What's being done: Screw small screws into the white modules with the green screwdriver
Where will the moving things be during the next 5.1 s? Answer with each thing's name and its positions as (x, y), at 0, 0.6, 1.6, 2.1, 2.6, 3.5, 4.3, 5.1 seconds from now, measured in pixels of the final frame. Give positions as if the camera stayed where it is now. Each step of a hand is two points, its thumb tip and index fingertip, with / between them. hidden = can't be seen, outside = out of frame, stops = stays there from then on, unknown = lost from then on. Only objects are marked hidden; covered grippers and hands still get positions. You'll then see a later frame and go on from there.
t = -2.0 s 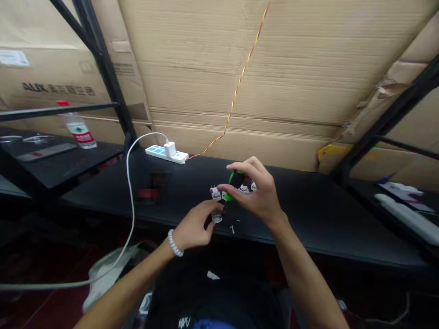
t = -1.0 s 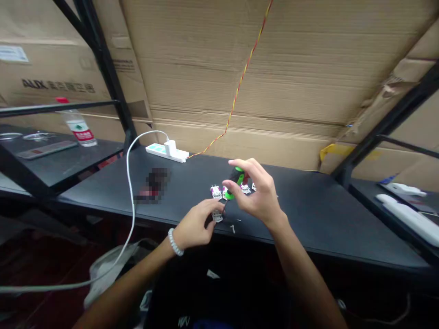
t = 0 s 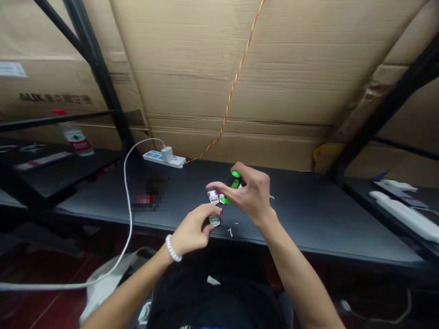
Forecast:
green and black screwdriver: (230, 189) (322, 195) (351, 203) (357, 203) (348, 202) (329, 201) (322, 202) (322, 202)
white and purple module: (215, 220) (193, 202) (194, 200) (194, 200) (194, 200) hidden hidden hidden
white and purple module: (213, 196) (213, 196) (213, 196) (213, 196) (213, 196) (212, 202) (223, 215) (223, 215)
left hand: (209, 227)/(222, 218) (194, 208)/(206, 203) (252, 201)/(254, 206) (251, 216)/(248, 215) (248, 210)/(247, 214) (209, 207)/(212, 206) (214, 195)/(218, 197) (212, 196)/(217, 199)
right hand: (205, 183)/(237, 186) (343, 170)/(336, 189) (385, 177)/(370, 197) (401, 179)/(376, 200) (387, 178)/(368, 196) (345, 178)/(338, 187) (337, 179)/(331, 189) (333, 179)/(328, 189)

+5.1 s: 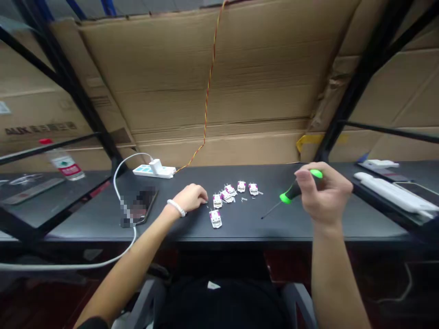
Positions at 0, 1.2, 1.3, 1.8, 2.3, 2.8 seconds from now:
right hand: (296, 169)/(297, 179) (292, 170)/(294, 180) (292, 170)/(294, 180) (291, 170)/(294, 181) (290, 170)/(293, 180) (287, 171)/(292, 181)

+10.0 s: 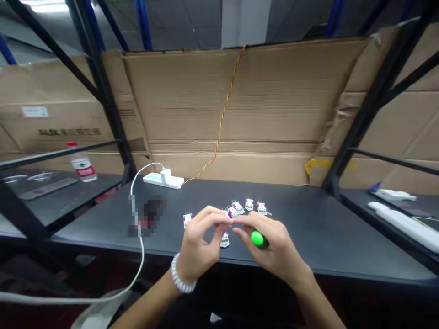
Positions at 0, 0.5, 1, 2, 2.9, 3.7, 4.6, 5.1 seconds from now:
green and black screwdriver: (261, 239) (260, 238) (262, 241) (257, 238) (252, 231) (239, 245) stops
left hand: (226, 223)/(233, 225) (225, 222)/(227, 223) (220, 224)/(222, 229) (224, 221)/(232, 222) (227, 223)/(232, 225) (220, 237)/(223, 242) (218, 238)/(223, 244) (221, 241)/(224, 245)
right hand: (237, 231)/(231, 224) (236, 229)/(231, 227) (238, 230)/(232, 231) (237, 226)/(229, 223) (237, 226)/(229, 224) (231, 243)/(225, 245) (229, 246)/(223, 247) (233, 246)/(224, 247)

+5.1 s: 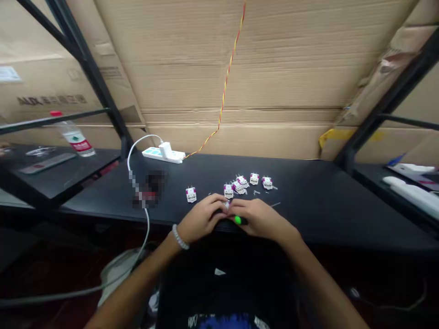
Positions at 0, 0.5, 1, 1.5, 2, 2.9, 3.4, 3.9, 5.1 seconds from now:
green and black screwdriver: (242, 220) (278, 198) (255, 183) (249, 185) (232, 183) (237, 183) (234, 183) stops
right hand: (236, 218)/(227, 219) (268, 204)/(260, 183) (258, 179)/(256, 167) (244, 184)/(249, 161) (232, 178)/(227, 159) (231, 178)/(228, 162) (230, 183)/(227, 161) (232, 179)/(224, 161) (227, 185)/(223, 162)

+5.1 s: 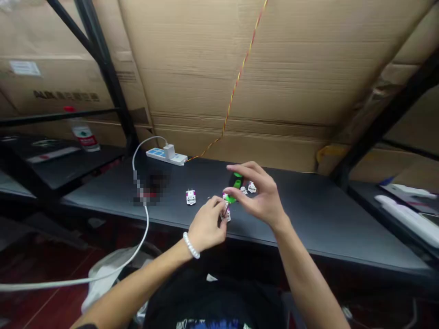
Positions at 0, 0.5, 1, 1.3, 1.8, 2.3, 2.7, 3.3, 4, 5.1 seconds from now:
green and black screwdriver: (234, 189) (232, 189) (236, 188) (235, 188) (236, 186) (238, 188) (236, 189) (232, 191) (228, 189) (258, 235)
left hand: (223, 220)/(226, 218) (223, 219)/(227, 219) (223, 219)/(227, 220) (223, 219)/(227, 219) (223, 219)/(227, 219) (223, 221)/(227, 221) (221, 225)/(227, 222) (217, 222)/(221, 227) (219, 219)/(223, 226) (206, 145)/(204, 149)
right hand: (228, 190)/(226, 168) (232, 187)/(226, 167) (232, 185)/(230, 166) (236, 184)/(231, 165) (233, 184)/(233, 164) (241, 186)/(240, 165) (237, 188)/(239, 165) (234, 192)/(233, 167) (227, 186)/(222, 171) (197, 241)/(194, 243)

